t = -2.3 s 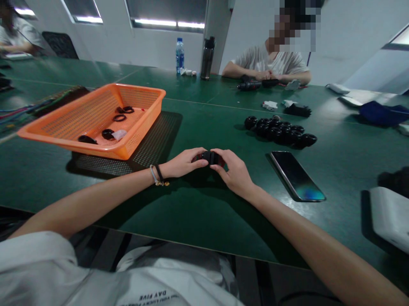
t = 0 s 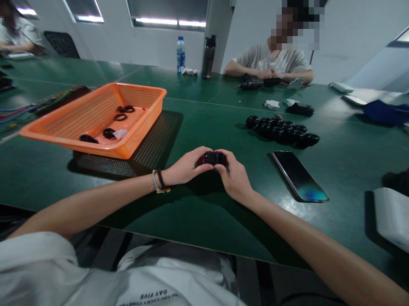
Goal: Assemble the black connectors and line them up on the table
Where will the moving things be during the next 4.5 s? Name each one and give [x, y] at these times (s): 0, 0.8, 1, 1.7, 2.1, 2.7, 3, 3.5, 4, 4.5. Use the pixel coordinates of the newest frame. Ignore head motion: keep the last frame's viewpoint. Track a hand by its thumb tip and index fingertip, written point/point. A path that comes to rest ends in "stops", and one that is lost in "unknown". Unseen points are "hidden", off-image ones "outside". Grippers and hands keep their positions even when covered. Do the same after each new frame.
left hand: [214, 166]/[214, 158] [215, 160]/[209, 167] [214, 160]/[210, 166] [215, 163]/[211, 163] [213, 167]/[210, 160] [214, 160]/[208, 166] [215, 164]/[209, 165] [213, 167]/[211, 161] [212, 159]/[205, 165] [212, 162]/[205, 167]

